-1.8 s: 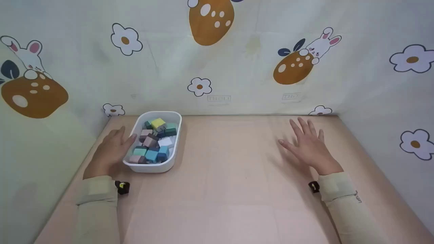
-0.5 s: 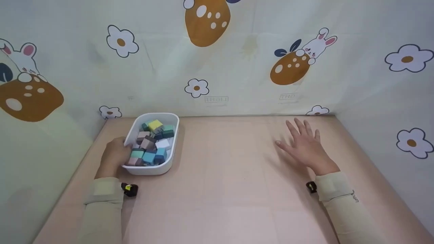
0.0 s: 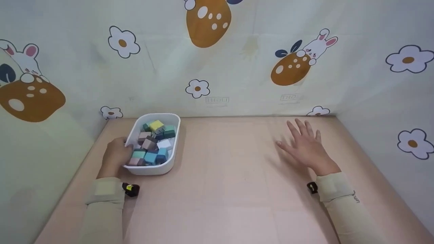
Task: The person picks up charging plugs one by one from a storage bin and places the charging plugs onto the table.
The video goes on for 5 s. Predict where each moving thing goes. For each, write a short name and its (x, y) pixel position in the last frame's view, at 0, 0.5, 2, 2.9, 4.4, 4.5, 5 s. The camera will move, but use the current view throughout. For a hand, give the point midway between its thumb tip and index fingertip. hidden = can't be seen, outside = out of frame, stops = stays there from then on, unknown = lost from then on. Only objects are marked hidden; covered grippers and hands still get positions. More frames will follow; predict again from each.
white plastic storage bin: (153, 144) (169, 143) (193, 146) stops
yellow charging plug: (157, 126) (157, 126) (157, 126) (157, 126) (157, 126) (157, 126) (177, 127)
left hand: (129, 144) (144, 143) (168, 144) stops

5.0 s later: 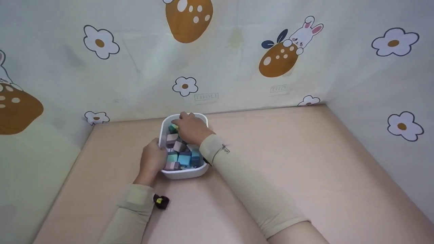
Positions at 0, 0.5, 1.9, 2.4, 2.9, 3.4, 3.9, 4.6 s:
yellow charging plug: (182, 128) (182, 128) (196, 119) (219, 118) (227, 126) (226, 131) (228, 135) (225, 135)
right hand: (173, 128) (179, 130) (192, 122) (213, 121) (220, 130) (219, 134) (221, 139) (222, 137)

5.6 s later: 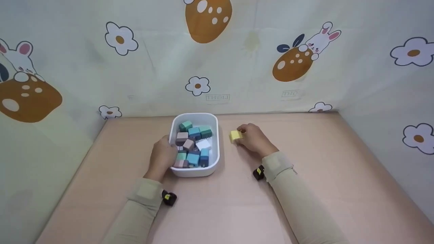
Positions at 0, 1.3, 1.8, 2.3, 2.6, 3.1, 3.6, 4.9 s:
two-tone blue charging plug: (204, 156) (204, 156) (204, 156) (204, 156) (204, 156) (204, 156) (203, 158) (214, 141)
right hand: (233, 137) (234, 136) (233, 131) (215, 137) (203, 148) (196, 158) (197, 160) (210, 145)

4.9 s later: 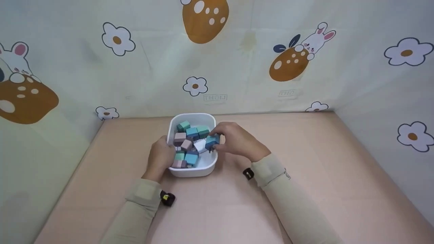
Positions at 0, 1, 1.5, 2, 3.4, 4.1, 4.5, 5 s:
two-tone blue charging plug: (212, 141) (232, 130) (245, 128) (249, 131) (249, 136) stops
right hand: (208, 144) (228, 134) (241, 132) (246, 133) (248, 137) stops

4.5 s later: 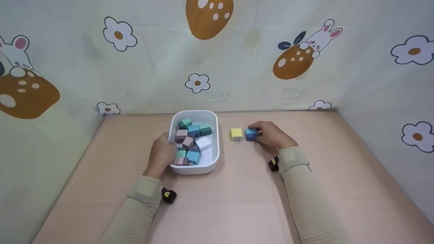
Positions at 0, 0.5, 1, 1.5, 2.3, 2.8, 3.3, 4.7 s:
right hand: (249, 136) (249, 136) (249, 136) (249, 130) (221, 132) (195, 154) (188, 159) (188, 159)

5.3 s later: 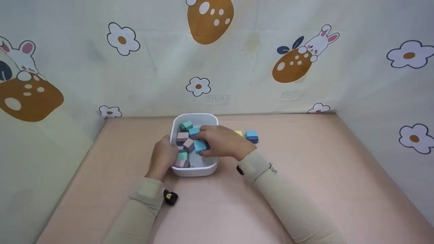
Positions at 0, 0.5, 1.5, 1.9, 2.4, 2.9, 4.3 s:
two-tone blue charging plug: (201, 146) (226, 131) (259, 123) (265, 123) (267, 127) (266, 131) (267, 133)
right hand: (194, 149) (219, 135) (256, 126) (263, 126) (264, 130) (265, 135) (263, 138)

